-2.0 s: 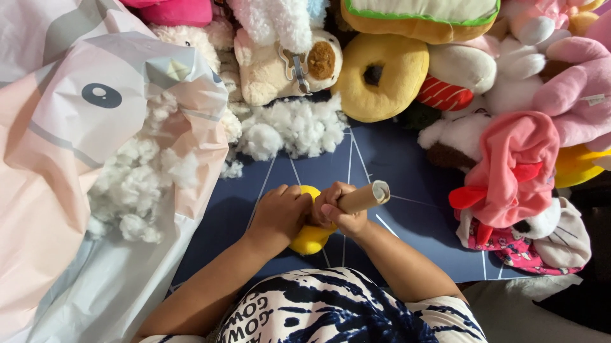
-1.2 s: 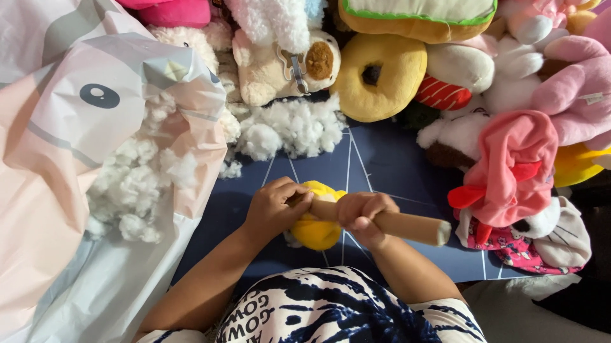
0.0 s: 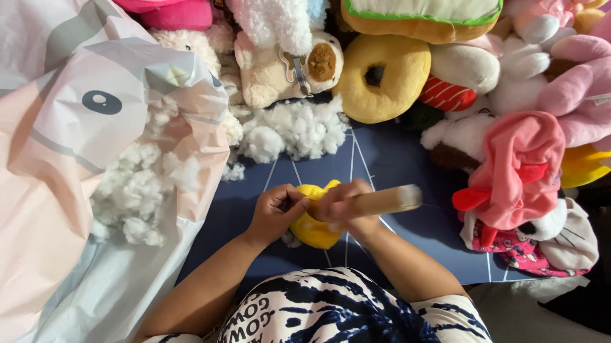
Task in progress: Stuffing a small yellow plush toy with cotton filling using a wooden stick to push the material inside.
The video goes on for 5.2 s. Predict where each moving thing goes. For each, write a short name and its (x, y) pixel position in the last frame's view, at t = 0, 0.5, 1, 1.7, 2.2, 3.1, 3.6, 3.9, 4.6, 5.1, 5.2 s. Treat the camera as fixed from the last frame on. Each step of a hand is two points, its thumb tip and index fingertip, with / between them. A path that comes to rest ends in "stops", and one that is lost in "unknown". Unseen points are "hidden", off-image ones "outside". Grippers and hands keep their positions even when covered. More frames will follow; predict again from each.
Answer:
small yellow plush toy: (315, 219) (316, 213) (301, 205) (293, 196) (306, 214) (301, 222) (292, 187) (291, 185) (294, 202) (295, 187) (295, 185)
light brown stuffing stick: (358, 205) (370, 207) (347, 236) (334, 216) (350, 231) (359, 229) (342, 198) (338, 201) (319, 220) (343, 199) (345, 194)
wispy white cotton tuft: (339, 207) (337, 193) (319, 203) (308, 194) (317, 193) (312, 199) (312, 177) (311, 176) (298, 182) (305, 164) (306, 162)
left hand: (307, 196)/(305, 204) (299, 194)/(294, 200) (293, 196)/(290, 196) (285, 190)/(289, 196) (289, 188)/(289, 190) (289, 189)/(289, 193) (293, 185)/(284, 177) (288, 178)/(281, 172) (274, 172)/(286, 183) (279, 170)/(275, 168) (286, 179)/(266, 180)
right hand: (331, 204)/(346, 210) (351, 207)/(364, 212) (324, 234)/(332, 232) (313, 206)/(321, 211) (329, 223)/(337, 227) (333, 216)/(341, 221) (326, 186)/(333, 192) (324, 190)/(332, 195) (297, 210)/(308, 214) (331, 186)/(339, 192) (334, 180)/(341, 187)

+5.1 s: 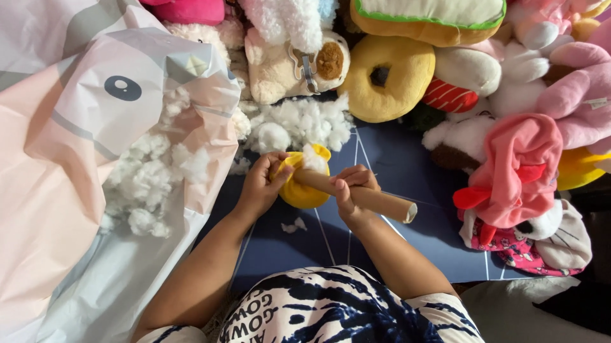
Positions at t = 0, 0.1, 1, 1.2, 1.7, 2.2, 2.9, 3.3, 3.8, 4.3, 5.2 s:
small yellow plush toy: (303, 181) (302, 179) (301, 188) (292, 192) (290, 192) (298, 190) (301, 190) (302, 193) (300, 195) stops
light brown stuffing stick: (350, 193) (353, 189) (355, 188) (358, 186) (377, 205) (354, 203) (349, 200) (346, 208) (326, 193) stops
wispy white cotton tuft: (313, 159) (314, 157) (305, 156) (301, 153) (295, 154) (289, 152) (296, 150) (291, 160) (302, 163) stops
left hand: (287, 164)/(283, 162) (294, 173)/(274, 174) (273, 172)/(279, 182) (273, 167)/(274, 183) (270, 163)/(274, 174) (269, 166)/(274, 184) (289, 168)/(274, 194) (295, 179)/(286, 166) (292, 185)/(297, 176) (294, 187)/(297, 166) (292, 187)/(296, 163)
right hand: (340, 179)/(347, 187) (342, 174)/(349, 182) (349, 175)/(355, 180) (351, 172)/(357, 179) (379, 205)/(381, 204) (347, 203)/(355, 200) (337, 192)/(342, 195) (330, 199)/(335, 200) (301, 180)/(310, 185) (309, 180)/(316, 185) (309, 184)/(317, 187)

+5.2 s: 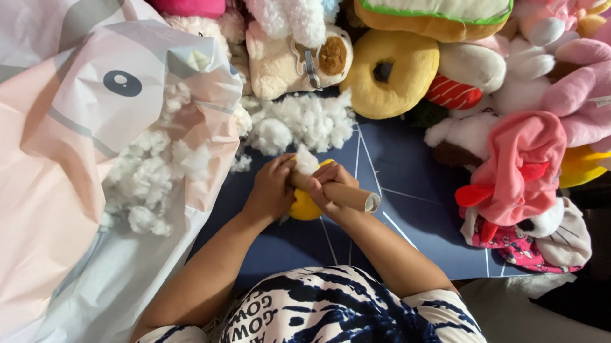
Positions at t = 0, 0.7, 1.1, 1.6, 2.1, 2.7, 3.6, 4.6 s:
small yellow plush toy: (305, 195) (305, 190) (307, 193) (310, 188) (309, 187) (308, 188) (315, 183) (340, 178)
light brown stuffing stick: (330, 191) (329, 190) (329, 193) (339, 201) (335, 197) (326, 191) (326, 195) (396, 154)
left hand: (294, 184)/(298, 160) (297, 187)/(294, 156) (296, 185)/(293, 158) (296, 186)/(290, 157) (294, 188)/(290, 157) (297, 188)/(292, 159) (299, 188)/(293, 158) (317, 191)/(310, 173)
right hand: (312, 182)/(320, 184) (310, 180)/(318, 183) (310, 182)/(317, 184) (319, 187)/(326, 192) (314, 184)/(322, 195) (308, 182)/(318, 193) (301, 184)/(311, 185) (384, 144)/(395, 150)

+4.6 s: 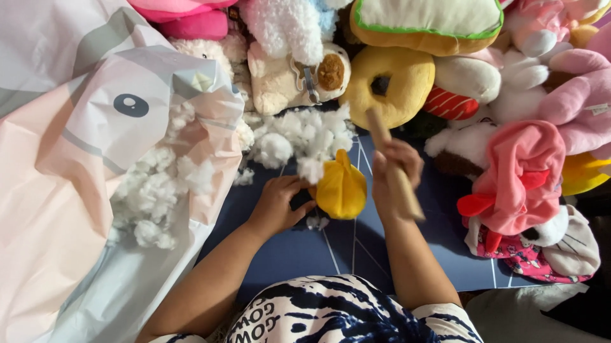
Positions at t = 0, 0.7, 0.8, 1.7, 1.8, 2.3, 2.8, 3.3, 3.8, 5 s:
small yellow plush toy: (340, 190) (346, 209) (346, 209) (346, 209) (346, 209) (346, 209) (346, 209) (346, 209) (349, 201) (356, 216)
light brown stuffing stick: (393, 165) (378, 164) (379, 162) (382, 158) (383, 159) (384, 163) (377, 177) (378, 168) (393, 155) (402, 172)
wispy white cotton tuft: (310, 170) (315, 205) (315, 205) (315, 205) (315, 205) (315, 205) (315, 205) (315, 205) hidden (327, 219)
left hand: (317, 203)/(310, 185) (316, 211)/(306, 210) (313, 208)/(296, 213) (305, 195)/(300, 197) (306, 195)/(299, 197) (299, 193)/(297, 186) (288, 184)/(290, 180) (266, 228)/(258, 216) (336, 222)/(351, 191) (337, 226)/(336, 209)
right hand: (381, 156)/(393, 162) (359, 149)/(369, 149) (359, 147)/(368, 147) (361, 144)/(366, 145) (360, 145)/(366, 145) (361, 148)/(366, 148) (353, 159)/(359, 160) (351, 159)/(357, 159) (376, 169)/(384, 160) (375, 183)/(372, 165)

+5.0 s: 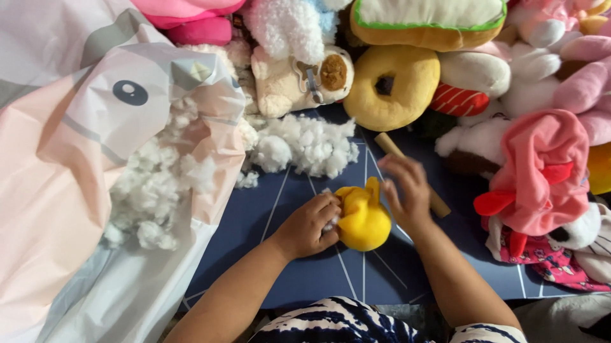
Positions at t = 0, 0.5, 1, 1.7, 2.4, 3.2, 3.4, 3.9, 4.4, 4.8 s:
small yellow plush toy: (363, 219) (315, 210) (316, 212) (324, 234) (314, 220) (314, 216) (314, 217) (323, 221) (312, 186) (313, 196)
wispy white cotton tuft: (330, 220) (304, 195) (302, 199) (296, 193) (295, 188) (316, 186) (318, 189) (313, 204) (308, 179) (313, 195)
left hand: (343, 230)/(342, 213) (304, 196)/(317, 190) (317, 208)/(316, 194) (308, 206)/(297, 224) (302, 198)/(298, 194) (310, 199)/(310, 192) (313, 208)/(317, 206) (319, 243)/(312, 216) (298, 197)/(303, 192) (305, 221)/(307, 199)
right hand: (380, 183)/(376, 165) (312, 214)/(320, 205) (315, 218)/(326, 209) (328, 241)/(331, 227) (317, 232)/(316, 211) (313, 219)/(323, 210) (313, 222)/(323, 212) (333, 231)/(331, 220) (311, 207)/(315, 188) (310, 226)/(325, 201)

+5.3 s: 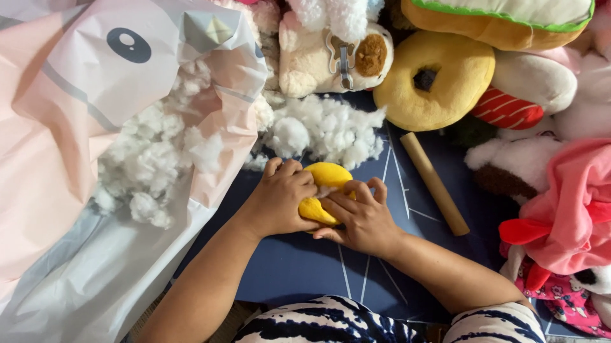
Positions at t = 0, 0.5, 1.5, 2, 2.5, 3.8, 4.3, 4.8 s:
small yellow plush toy: (326, 194) (331, 195) (336, 209) (332, 206) (338, 201) (334, 212) (346, 207) (339, 205)
small white cotton clump: hidden hidden hidden hidden hidden (283, 167) (348, 194) (356, 206)
left hand: (322, 223)/(315, 195) (333, 228)/(318, 206) (335, 241)/(333, 205) (335, 250)/(319, 219) (304, 184)/(310, 169) (282, 169)/(291, 161) (342, 194)/(357, 183) (345, 201)/(350, 198)
right hand: (311, 239)/(322, 202) (319, 231)/(331, 200) (325, 247)/(345, 233) (333, 244)/(339, 221) (353, 220)/(353, 211) (339, 232)/(335, 226) (344, 213)/(345, 207) (345, 220)/(343, 215)

